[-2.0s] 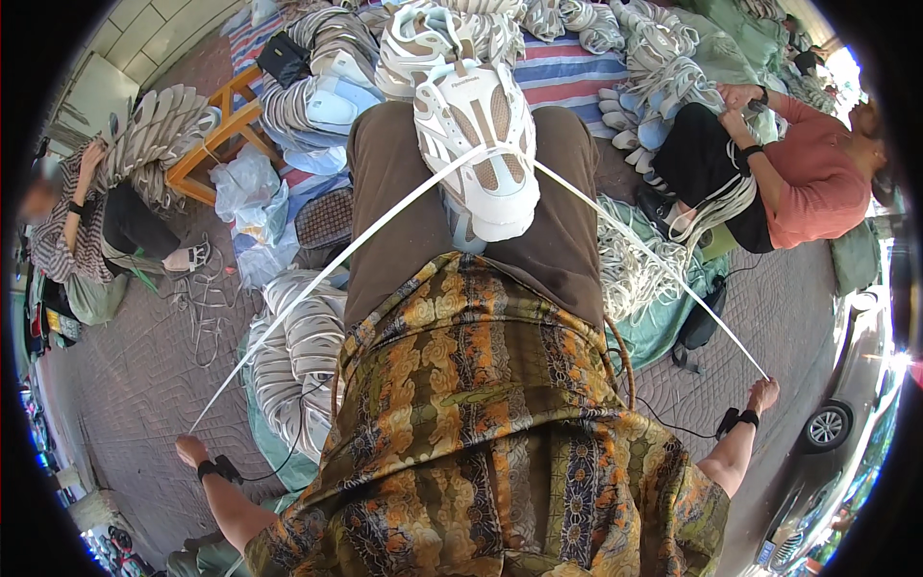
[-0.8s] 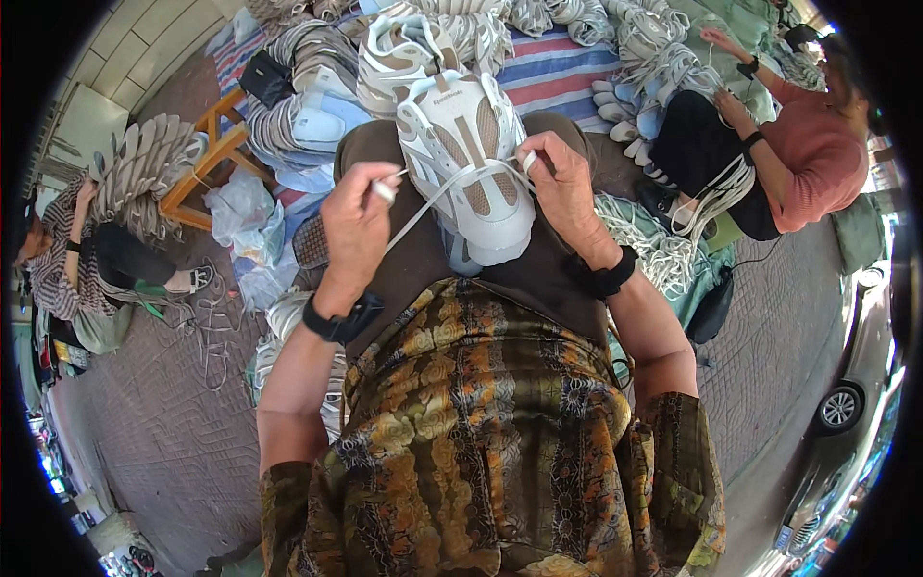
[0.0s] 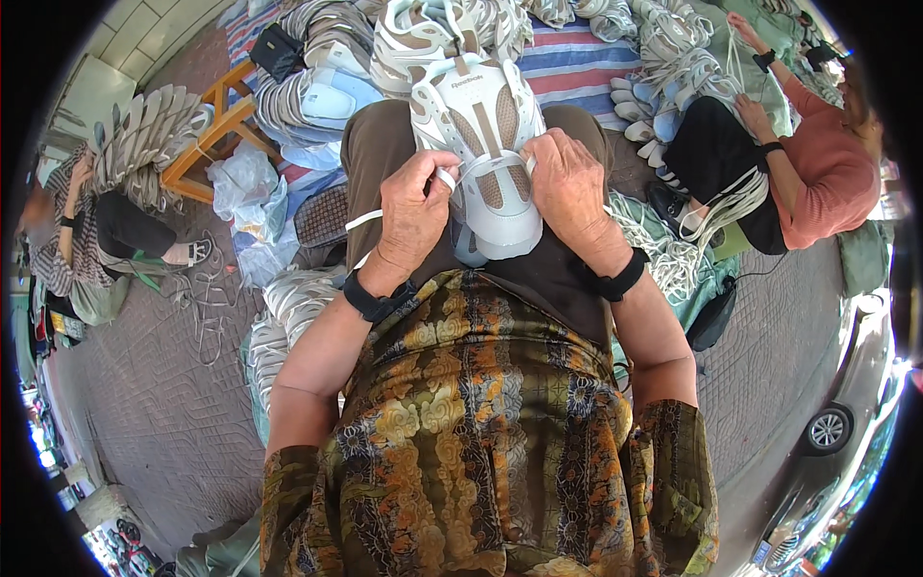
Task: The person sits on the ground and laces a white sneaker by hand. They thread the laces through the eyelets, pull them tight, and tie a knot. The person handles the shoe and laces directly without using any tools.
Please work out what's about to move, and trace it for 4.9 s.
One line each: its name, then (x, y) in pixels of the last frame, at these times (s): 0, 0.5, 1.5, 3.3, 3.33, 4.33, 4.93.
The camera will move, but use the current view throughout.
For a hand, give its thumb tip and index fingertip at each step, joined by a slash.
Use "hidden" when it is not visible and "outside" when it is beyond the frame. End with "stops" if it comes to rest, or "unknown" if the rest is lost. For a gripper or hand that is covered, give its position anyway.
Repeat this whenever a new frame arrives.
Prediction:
white and tan sneaker upper: (485, 153) (490, 153) (491, 159) (493, 157) (493, 156) (504, 157) (508, 157)
white flat shoelace: (490, 163) (497, 162) (501, 166) (505, 169) (505, 169) (512, 167) (521, 168)
left hand: (452, 168)/(454, 162) (464, 171)/(465, 164) (471, 148)/(476, 127) (479, 163)/(469, 162) (479, 163)/(469, 163) (481, 160)/(483, 165) (494, 161)/(488, 164)
right hand: (543, 157)/(537, 151) (544, 156)/(538, 150) (520, 139)/(514, 127) (543, 160)/(540, 144) (545, 159)/(542, 142) (551, 164)/(537, 143) (555, 152)/(556, 147)

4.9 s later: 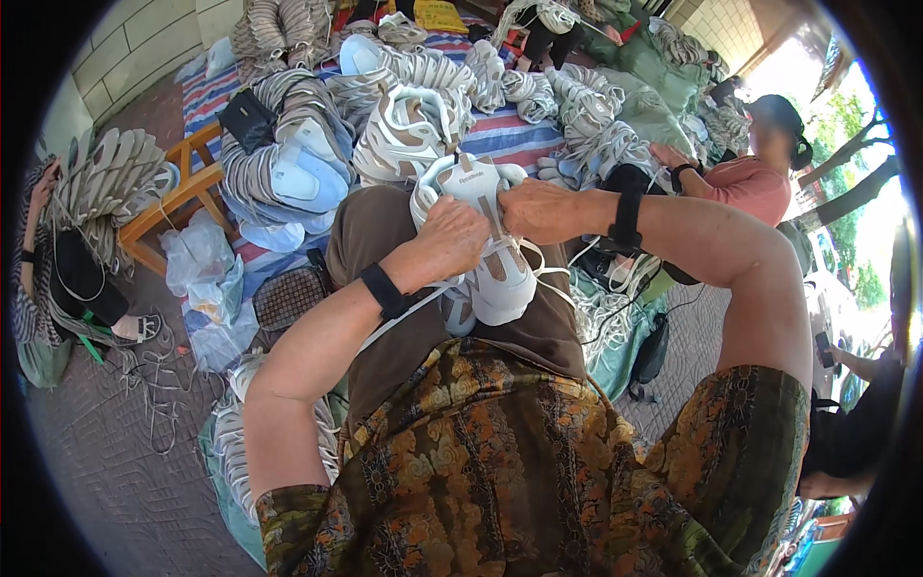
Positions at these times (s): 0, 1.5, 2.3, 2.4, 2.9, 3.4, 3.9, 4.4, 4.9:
white and tan sneaker upper: (483, 238) (465, 240) (418, 235) (420, 234) (413, 239) (423, 246) (433, 246) (452, 246) (471, 243)
white flat shoelace: (495, 247) (451, 256) (386, 261) (388, 260) (379, 268) (393, 271) (407, 259) (432, 256) (481, 240)
left hand: (472, 242)/(466, 244) (445, 243)/(445, 233) (396, 218)/(383, 213) (398, 217)/(387, 213) (403, 216)/(399, 215) (405, 228)/(403, 225) (409, 176)/(406, 182) (440, 159)/(442, 167) (475, 206)/(477, 204)
right hand: (522, 231)/(521, 227) (467, 227)/(462, 220) (417, 222)/(408, 215) (417, 221)/(408, 214) (414, 222)/(402, 210) (418, 226)/(410, 214) (428, 229)/(421, 217) (453, 238)/(445, 220) (499, 225)/(492, 219)

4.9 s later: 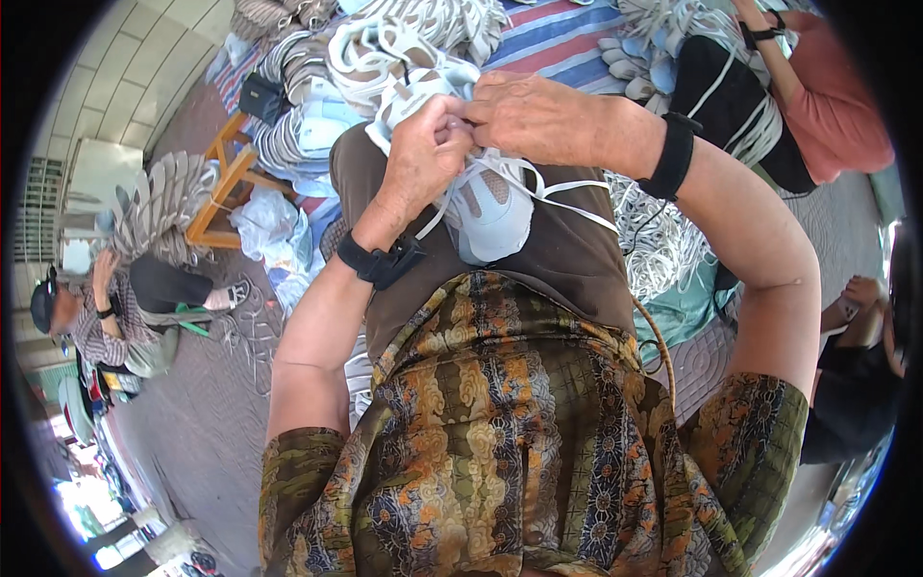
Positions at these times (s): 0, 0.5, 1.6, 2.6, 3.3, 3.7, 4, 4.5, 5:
white and tan sneaker upper: (470, 170) (470, 170) (475, 169) (471, 167) (443, 159) (432, 157) (421, 190) (437, 174) (444, 169)
white flat shoelace: (483, 164) (480, 169) (483, 174) (476, 165) (461, 157) (448, 169) (428, 156) (455, 149) (444, 152)
left hand: (466, 127)/(470, 122) (488, 140)/(486, 144) (492, 149)/(499, 146) (441, 97)/(435, 105) outside outside outside (298, 18)/(310, 20) (290, 33)/(297, 28)
right hand: (500, 142)/(490, 136) (522, 153)/(502, 138) (520, 164)/(507, 142) (501, 131)/(495, 122) (466, 74)/(468, 90) (438, 41)/(426, 52) (417, 95)/(426, 121) (459, 96)/(466, 117) (445, 119)/(449, 145)

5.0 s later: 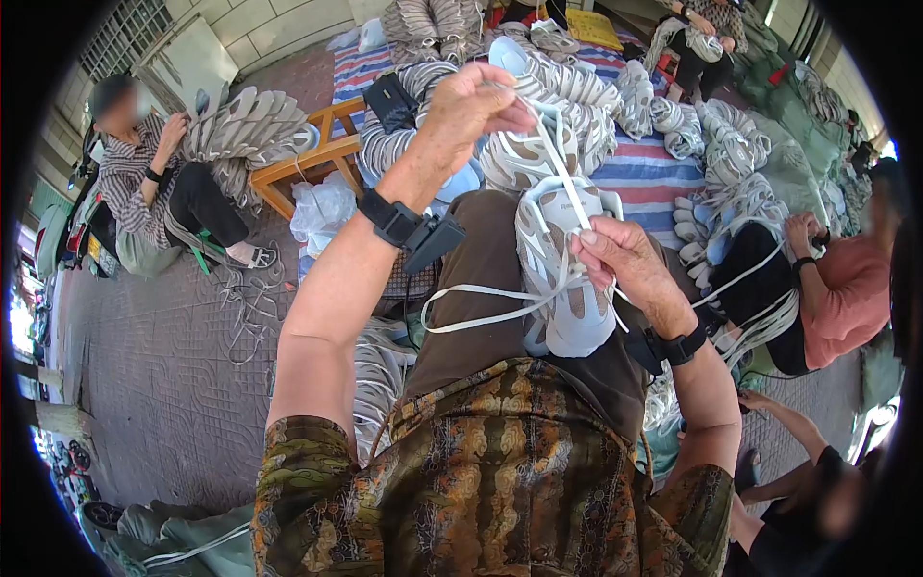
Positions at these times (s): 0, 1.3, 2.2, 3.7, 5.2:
white and tan sneaker upper: (568, 265) (573, 258) (581, 254) (594, 246) (565, 248)
white flat shoelace: (574, 252) (562, 287) (565, 284) (548, 258) (554, 289)
left hand: (509, 84)/(511, 83) (545, 222)/(571, 233) (547, 212)/(572, 221) (449, 125)/(456, 129) (575, 350)/(596, 329)
right hand: (587, 229)/(575, 248) (569, 311)/(562, 329) (571, 310)/(552, 323) (540, 277)/(545, 268) (577, 287)/(585, 291)

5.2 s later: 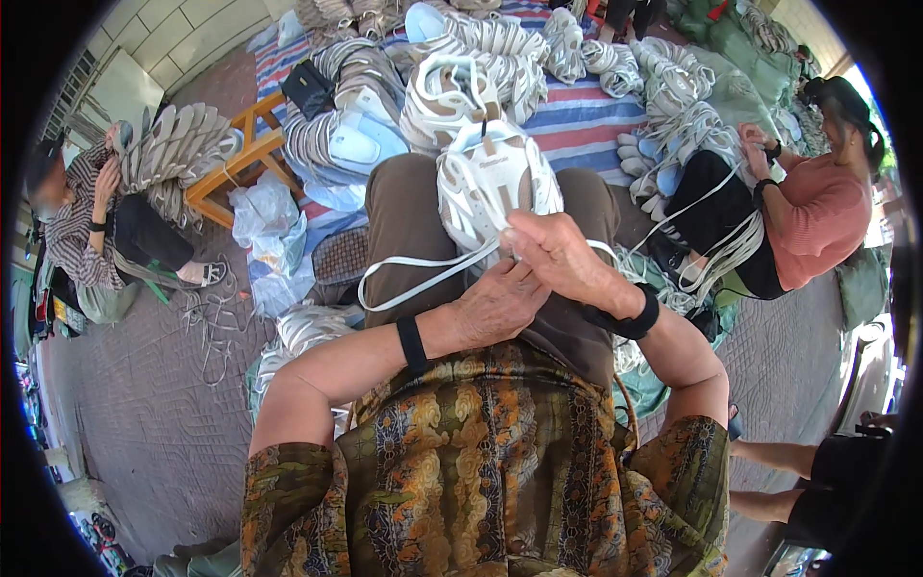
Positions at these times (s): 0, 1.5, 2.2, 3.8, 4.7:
white and tan sneaker upper: (498, 199) (520, 198) (503, 204) (505, 219) (508, 224)
white flat shoelace: (493, 245) (540, 230) (516, 226) (500, 219) (512, 222)
left hand: (530, 307)/(548, 281) (526, 289)/(539, 269) (530, 298)/(542, 269) (462, 192)/(478, 195) (478, 142)/(496, 147)
right hand: (515, 238)/(526, 241) (454, 5)/(450, 34) (769, 536)/(772, 498) outside (589, 241)/(587, 253)

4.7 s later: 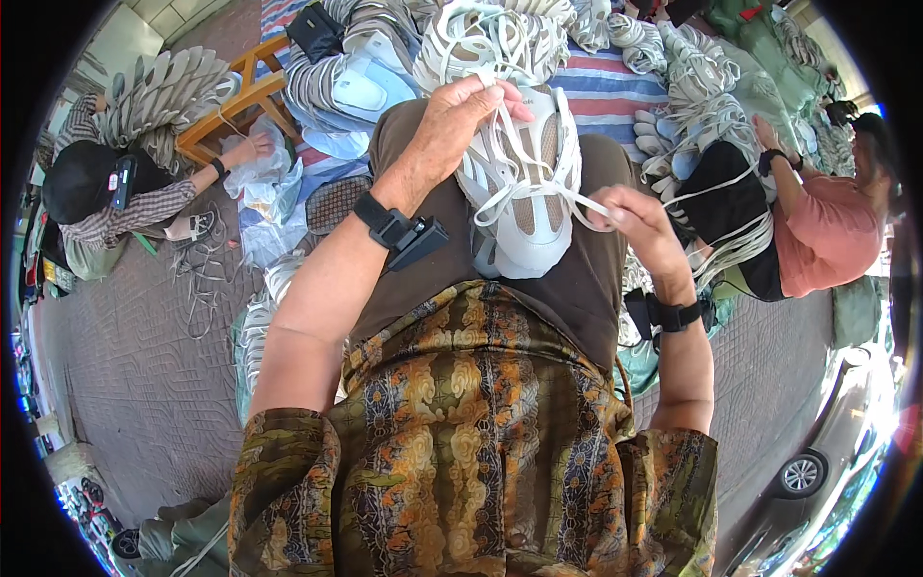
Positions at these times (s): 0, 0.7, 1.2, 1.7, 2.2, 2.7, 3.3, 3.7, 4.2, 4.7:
white and tan sneaker upper: (524, 180) (524, 178) (515, 179) (523, 168) (525, 178) (523, 178) (526, 177) (525, 194) (512, 194) (511, 207)
white flat shoelace: (528, 179) (528, 175) (510, 175) (534, 158) (531, 176) (526, 174) (523, 171) (516, 196) (488, 179) (520, 174)
left hand: (498, 89)/(517, 97) (498, 93)/(520, 104) (482, 85)/(503, 97) (498, 100)/(515, 108) (508, 92)/(531, 105) (443, 89)/(465, 93) (441, 118)/(463, 122) (438, 143)/(457, 150) outside/(514, 13) outside
right hand: (609, 209)/(604, 221) (550, 108)/(555, 81) (543, 190)/(538, 177) (513, 223)/(501, 213) (582, 173)/(580, 155) (589, 182)/(591, 175) (567, 94)/(560, 79) (547, 141)/(551, 117) (536, 144)/(538, 115) (590, 104)/(556, 95)

